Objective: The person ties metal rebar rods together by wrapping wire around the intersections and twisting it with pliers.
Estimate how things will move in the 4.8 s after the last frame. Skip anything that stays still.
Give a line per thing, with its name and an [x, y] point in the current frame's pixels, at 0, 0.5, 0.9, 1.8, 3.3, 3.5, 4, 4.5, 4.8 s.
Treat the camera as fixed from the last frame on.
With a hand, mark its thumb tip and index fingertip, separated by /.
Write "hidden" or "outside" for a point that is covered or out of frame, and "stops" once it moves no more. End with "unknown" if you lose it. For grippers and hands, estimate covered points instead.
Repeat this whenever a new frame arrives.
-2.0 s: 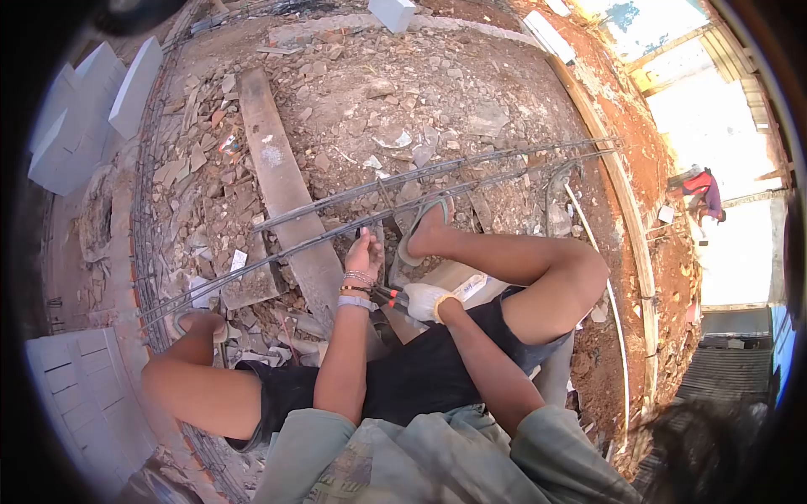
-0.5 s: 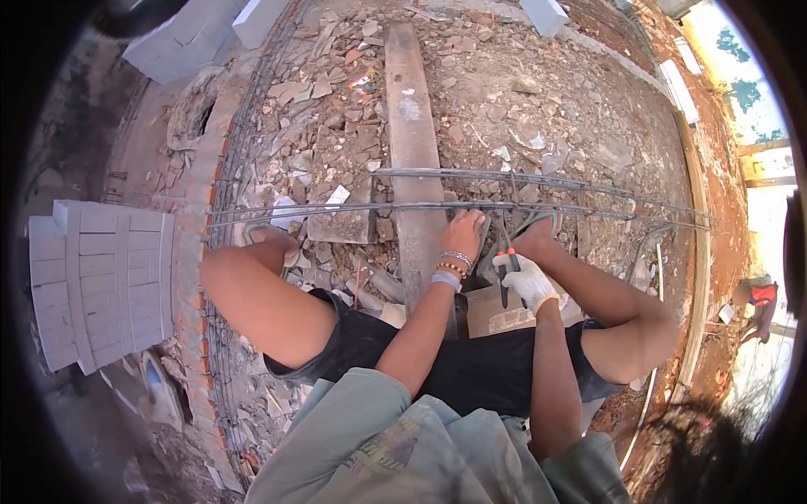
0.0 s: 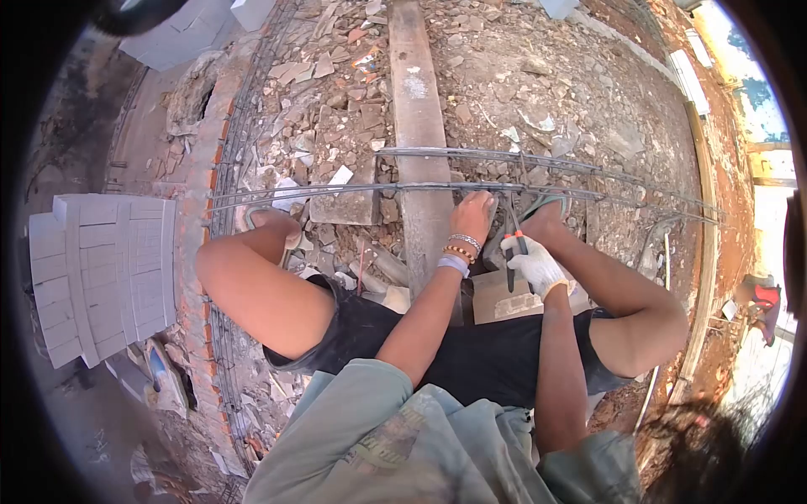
pliers with orange and black handles: [514, 234] [517, 232] [515, 233] [520, 218] [543, 224] [551, 217] [526, 247] [532, 229] [532, 231]
left hand: [491, 200]/[488, 199] [491, 200]/[488, 200] [494, 202]/[491, 199] [524, 210]/[519, 229] [542, 203]/[538, 216] [544, 197]/[542, 212] [527, 210]/[521, 226] [533, 205]/[538, 225] [540, 211]/[537, 226]
right hand: [513, 263]/[505, 248] [510, 257]/[507, 248] [509, 254]/[511, 249] [502, 248]/[521, 241] [536, 254]/[550, 240] [545, 251]/[558, 233] [526, 263]/[514, 273] [525, 258]/[529, 267] [535, 254]/[541, 264]

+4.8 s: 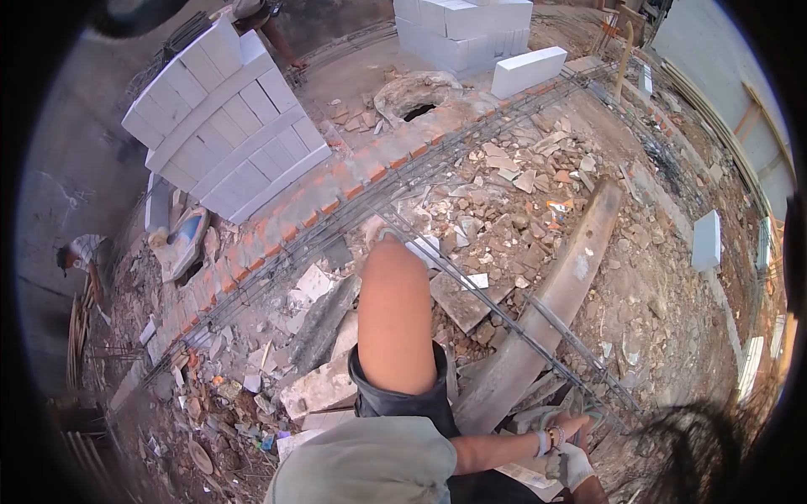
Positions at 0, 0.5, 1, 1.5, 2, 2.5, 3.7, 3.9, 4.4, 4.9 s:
left hand: [586, 418]/[573, 426] [586, 418]/[574, 428] [578, 428]/[568, 428] [467, 310]/[486, 285] [486, 292]/[485, 291] [489, 295]/[487, 294] [495, 305]/[497, 303] [496, 310]/[495, 300] [495, 314]/[493, 295] [509, 353]/[517, 332]
right hand: [561, 445]/[558, 455] [554, 436]/[555, 446] [552, 447]/[555, 454] [543, 432]/[545, 440] [544, 427]/[547, 435] [552, 443]/[555, 450] [553, 442]/[554, 449] [552, 441]/[554, 450] [554, 444]/[554, 455] [546, 444]/[545, 457]

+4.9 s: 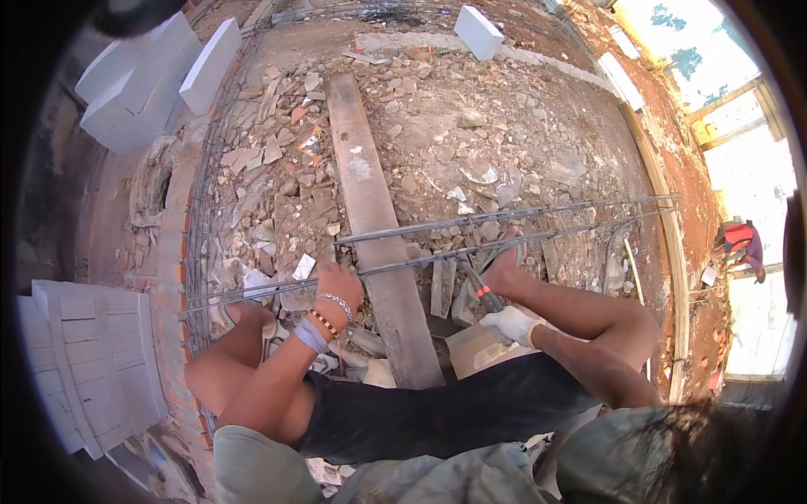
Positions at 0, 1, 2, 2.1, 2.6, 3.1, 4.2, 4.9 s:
pliers with orange and black handles: [483, 291] [467, 307] [451, 293] [450, 294] [449, 310] [412, 321] stops
left hand: [362, 302]/[351, 281] [477, 275]/[468, 296] [458, 311]/[455, 320] [452, 311]/[453, 321] [450, 315]/[460, 322] [336, 319]/[344, 314] [357, 284]/[344, 265] [345, 273]/[334, 252]
right hand: [484, 321]/[496, 329] [466, 322]/[452, 332] [442, 301]/[434, 312] [438, 305]/[432, 316] [447, 332]/[442, 343] [454, 324]/[454, 312] [438, 266]/[436, 249] [437, 248]/[442, 233]

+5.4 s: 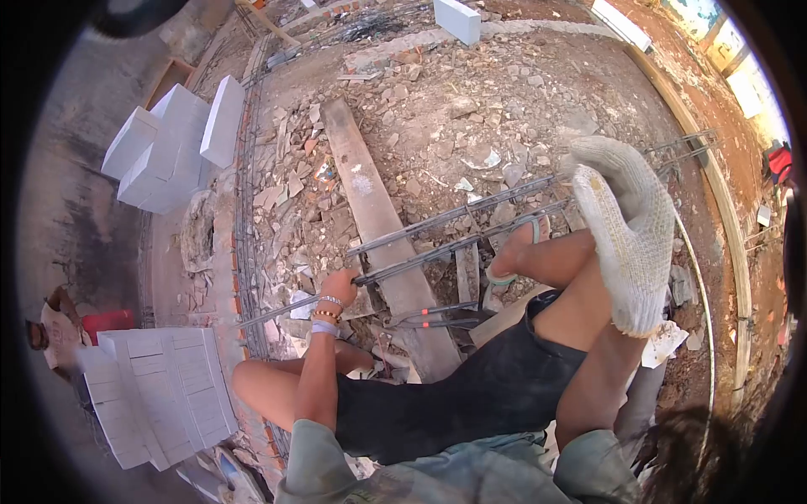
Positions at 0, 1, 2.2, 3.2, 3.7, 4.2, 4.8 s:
tied steel rebar cage: [441, 236] [434, 223] [435, 227] [440, 224] [437, 225] [434, 225] [464, 217]
left hand: [351, 283]/[357, 276] [359, 272]/[339, 264] [358, 278]/[339, 255] [358, 268]/[337, 259] unknown
right hand: [555, 203]/[570, 150] [573, 216]/[581, 185] [520, 215]/[529, 182] [498, 276]/[490, 244] unknown

